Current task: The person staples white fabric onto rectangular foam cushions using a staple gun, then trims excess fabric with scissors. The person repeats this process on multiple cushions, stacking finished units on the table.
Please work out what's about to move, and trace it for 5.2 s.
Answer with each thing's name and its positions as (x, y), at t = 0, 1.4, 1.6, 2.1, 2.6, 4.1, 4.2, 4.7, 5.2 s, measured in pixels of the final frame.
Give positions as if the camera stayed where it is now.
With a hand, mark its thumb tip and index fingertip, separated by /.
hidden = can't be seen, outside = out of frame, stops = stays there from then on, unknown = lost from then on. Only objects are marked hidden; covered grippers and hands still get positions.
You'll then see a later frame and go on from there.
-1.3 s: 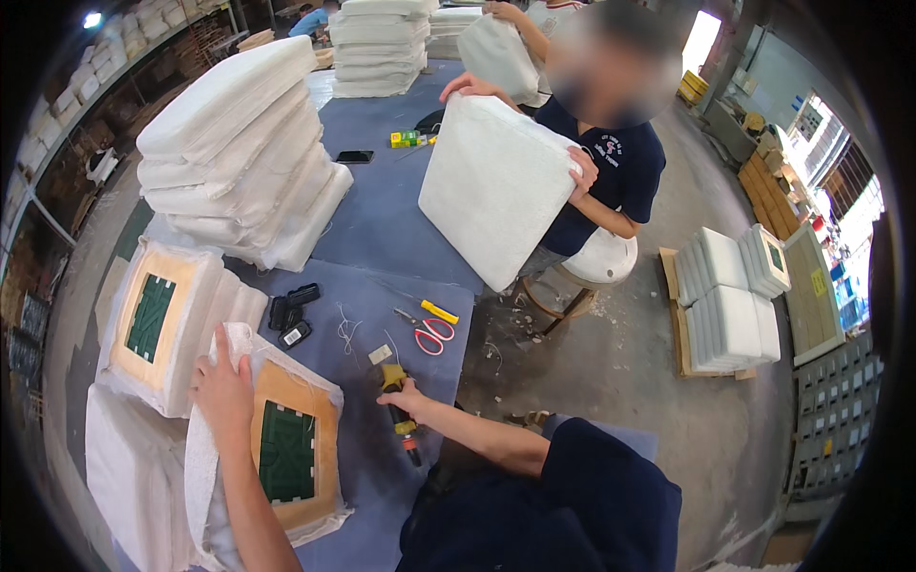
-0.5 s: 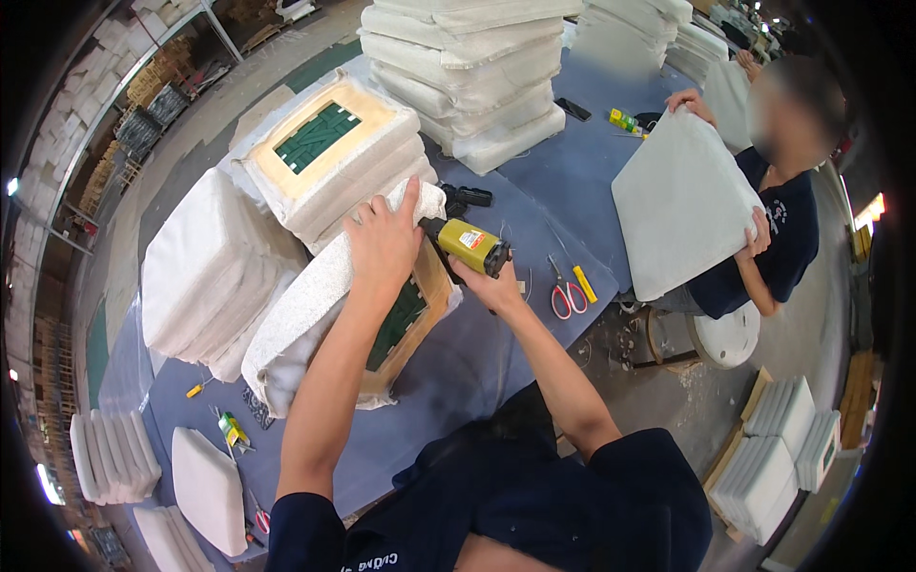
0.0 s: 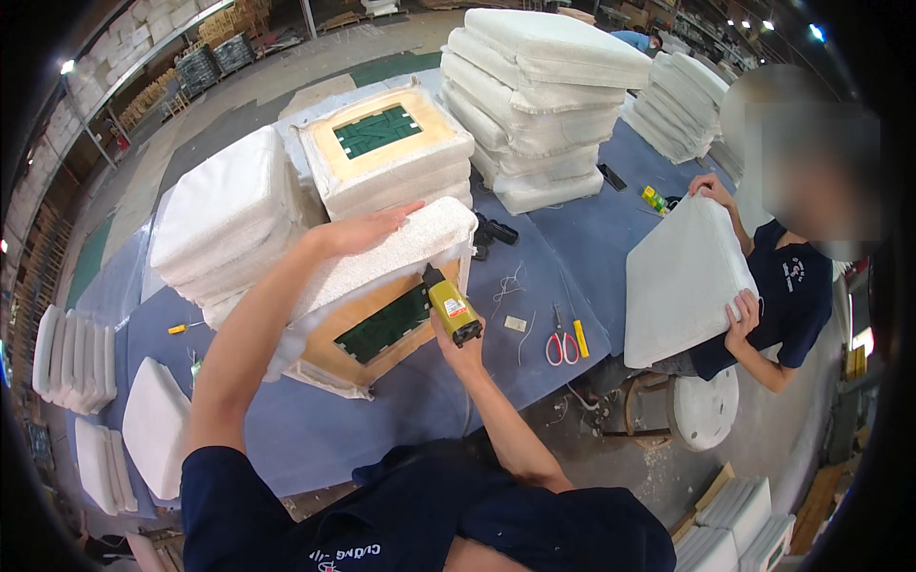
white fabric cushion with wooden base: (379, 303) (360, 291) (363, 293) (364, 295) (355, 292) (353, 291) (351, 289) (355, 290) (359, 283)
yellow and black staple gun: (452, 307) (456, 262) (456, 269) (424, 314) (425, 284) (399, 294) (408, 292) (391, 298) (385, 319)
left hand: (408, 218)/(423, 204) (413, 242)/(435, 203) (412, 247)/(439, 203) (370, 225)/(385, 209) (368, 249)/(398, 216) (344, 259)/(365, 225) (345, 260)/(367, 224) (343, 270)/(366, 229) (326, 269)/(347, 237)
right hand: (431, 315)/(439, 302) (436, 270)/(436, 266) (434, 274)/(436, 269) (404, 322)/(410, 314) (406, 297)/(414, 285) (382, 306)/(389, 298) (386, 302)/(393, 296) (373, 317)/(387, 298) (367, 333)/(383, 315)

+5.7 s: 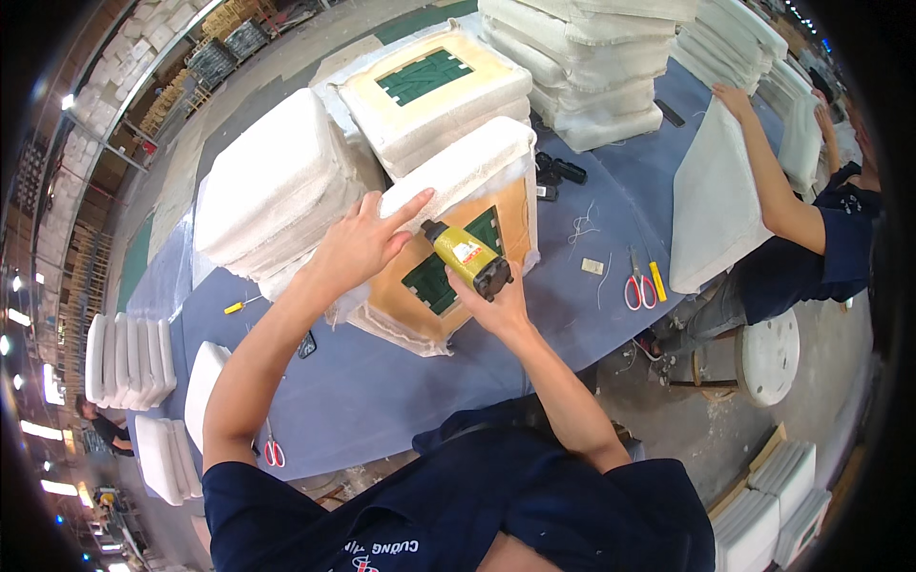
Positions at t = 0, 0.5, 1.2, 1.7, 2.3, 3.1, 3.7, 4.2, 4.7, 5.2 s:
white fabric cushion with wooden base: (429, 236) (425, 243) (433, 238) (431, 244) (429, 236) (434, 244) (470, 292) (508, 285) (524, 265) (520, 290)
yellow and black staple gun: (468, 259) (455, 289) (444, 268) (455, 304) (431, 285) (420, 311) (565, 329) (586, 337) stops
left hand: (405, 239)/(431, 193) (367, 207)/(386, 186) (394, 251)/(418, 201) (361, 225)/(377, 191) (367, 261)/(388, 215) (372, 290)/(378, 207) (411, 354)/(363, 292) (284, 515)/(285, 478) (317, 538)/(301, 476) (443, 363)/(441, 303)
right hand: (448, 277)/(456, 259) (439, 311)/(452, 283) (428, 287)/(435, 270) (438, 324)/(447, 300) (417, 309)/(428, 286) (419, 328)/(426, 295) (561, 327)/(593, 294) (463, 372)/(411, 309) (430, 347)/(428, 309) (677, 554)/(629, 552)

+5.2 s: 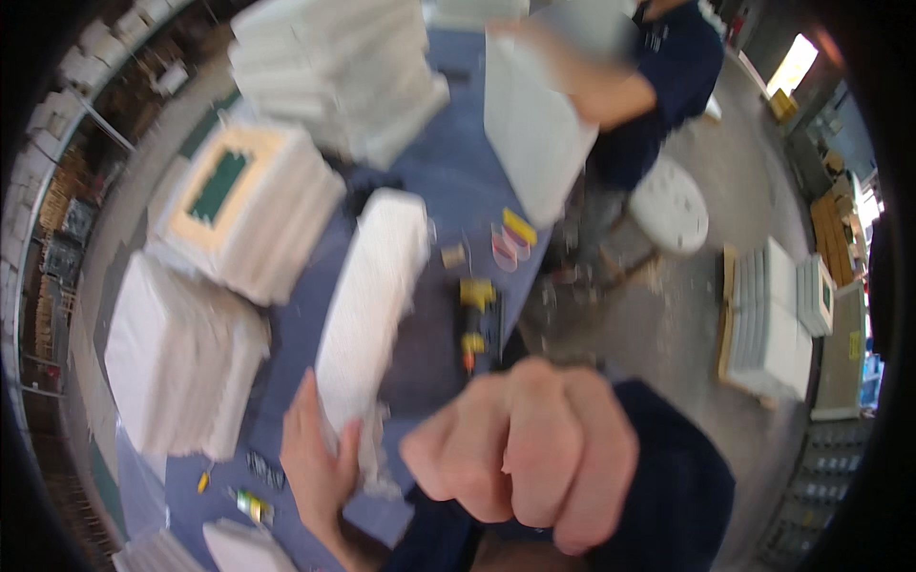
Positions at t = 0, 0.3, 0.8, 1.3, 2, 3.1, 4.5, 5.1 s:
white fabric cushion with wooden base: (369, 322) (346, 352) (345, 317) (345, 309) (325, 325) (316, 339) stops
left hand: (352, 427)/(311, 381) (299, 455)/(273, 429) (297, 418)/(277, 393) (297, 412)/(276, 390) (304, 405)/(276, 383) (304, 405)/(276, 384) (290, 404)/(265, 382) (295, 405)/(269, 385)
right hand: (620, 548)/(573, 552) outside (348, 481)/(345, 485) (350, 447)/(342, 464) (426, 393)/(438, 406) (480, 405)/(465, 408) (418, 493)/(358, 506) unknown

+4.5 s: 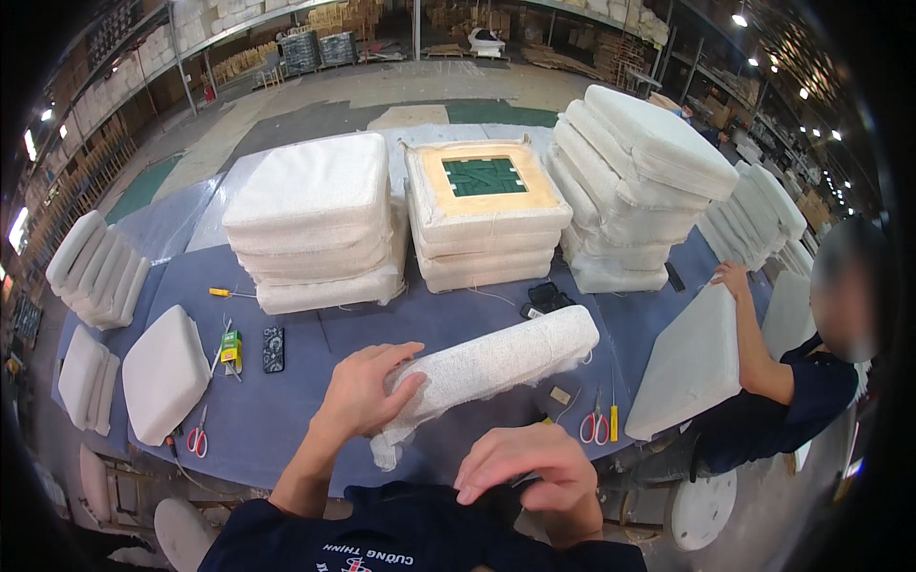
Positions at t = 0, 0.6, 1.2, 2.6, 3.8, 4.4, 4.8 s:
white fabric cushion with wooden base: (484, 369) (482, 372) (497, 360) (434, 307) (433, 377) (430, 344) (428, 339)
left hand: (416, 376)/(416, 346) (419, 381)/(417, 351) (406, 374)/(411, 351) (372, 364)/(335, 302) (444, 405)/(493, 351) (435, 360)/(474, 322) (471, 363)/(488, 313)
right hand: (516, 507)/(471, 483) (690, 568)/(734, 417) (423, 523)/(411, 392) (567, 340)/(589, 303) (502, 391)/(476, 398) (494, 362)/(470, 384) (498, 354)/(480, 370)

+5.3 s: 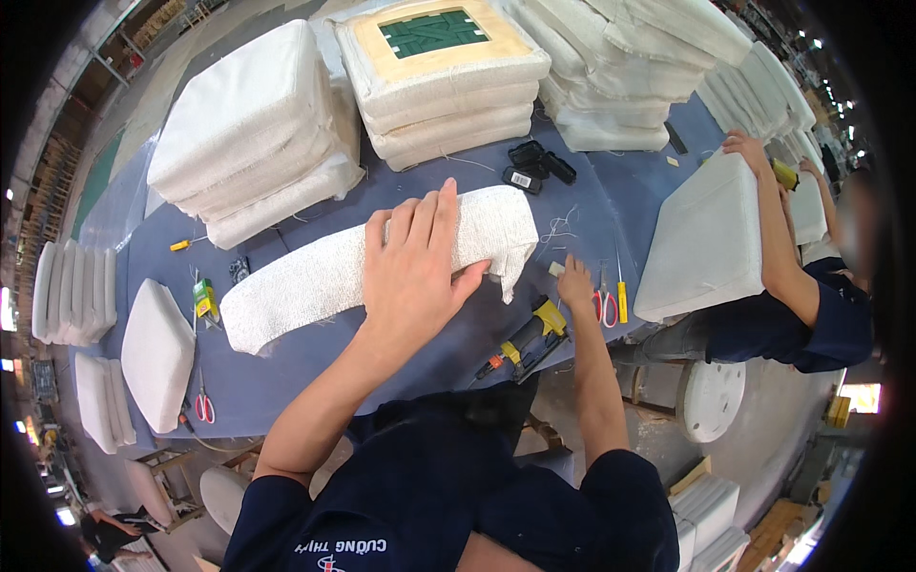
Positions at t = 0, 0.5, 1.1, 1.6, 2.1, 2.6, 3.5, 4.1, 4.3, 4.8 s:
white fabric cushion with wooden base: (379, 266) (372, 279) (370, 289) (364, 253) (361, 234) (356, 233) (350, 238) (352, 228) (350, 227) (347, 234)
yellow and black staple gun: (531, 340) (531, 340) (531, 340) (531, 340) (527, 331) (523, 329) (486, 193) (418, 238) (458, 204) (467, 190)
small beige card: (557, 269) (563, 213) (489, 249) (539, 218) (492, 283) stops
left hand: (476, 266)/(451, 186) (471, 275)/(444, 197) (477, 290)/(454, 210) (465, 231)/(443, 160) (445, 161)/(414, 106) (446, 162)/(422, 101) (427, 159)/(420, 98) (378, 154)/(403, 113) (377, 160)/(406, 117) (382, 168)/(412, 124)
right hand: (556, 276)/(566, 257) (565, 212)/(558, 230) (499, 247)/(517, 254) (537, 214)/(542, 227) (526, 319)/(546, 316) (527, 307)/(539, 309) (459, 204)/(464, 192) (398, 255)/(418, 228) (431, 211)/(436, 199) (435, 198)/(438, 186)

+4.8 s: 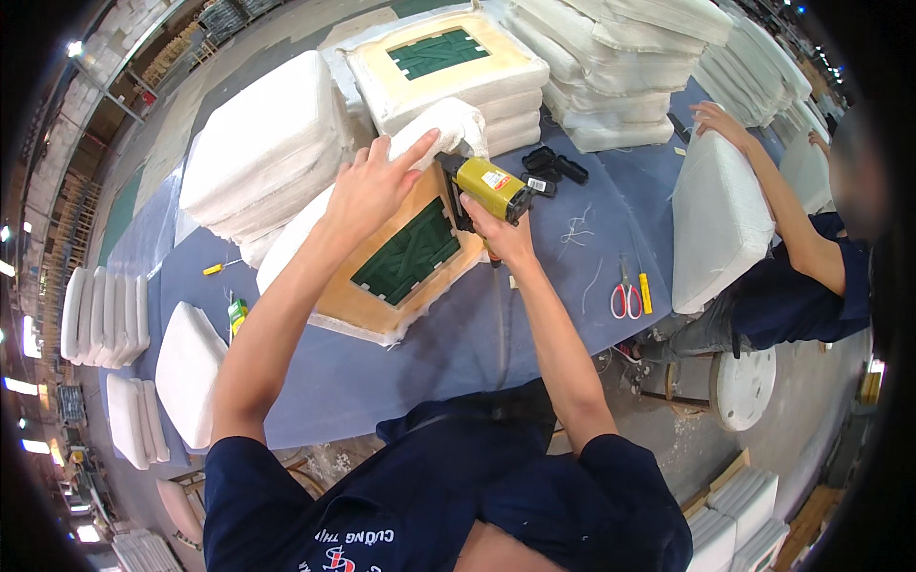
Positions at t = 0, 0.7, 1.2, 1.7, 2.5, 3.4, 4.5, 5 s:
yellow and black staple gun: (488, 187) (440, 244) (469, 208) (446, 229) (419, 223) (405, 246) (389, 264) (381, 286)
left hand: (413, 176)/(436, 135) (376, 160)/(391, 135) (389, 194)/(411, 150) (392, 205)/(417, 156) (353, 204)/(367, 163) (353, 228)/(382, 167) (331, 246)/(349, 192) (293, 237)/(307, 204)
right hand: (462, 201)/(464, 191) (418, 265)/(432, 240) (444, 220)/(450, 204) (423, 246)/(429, 230) (399, 241)/(408, 233) (389, 272)/(412, 236) (370, 291)/(382, 258) (368, 303)/(376, 280)

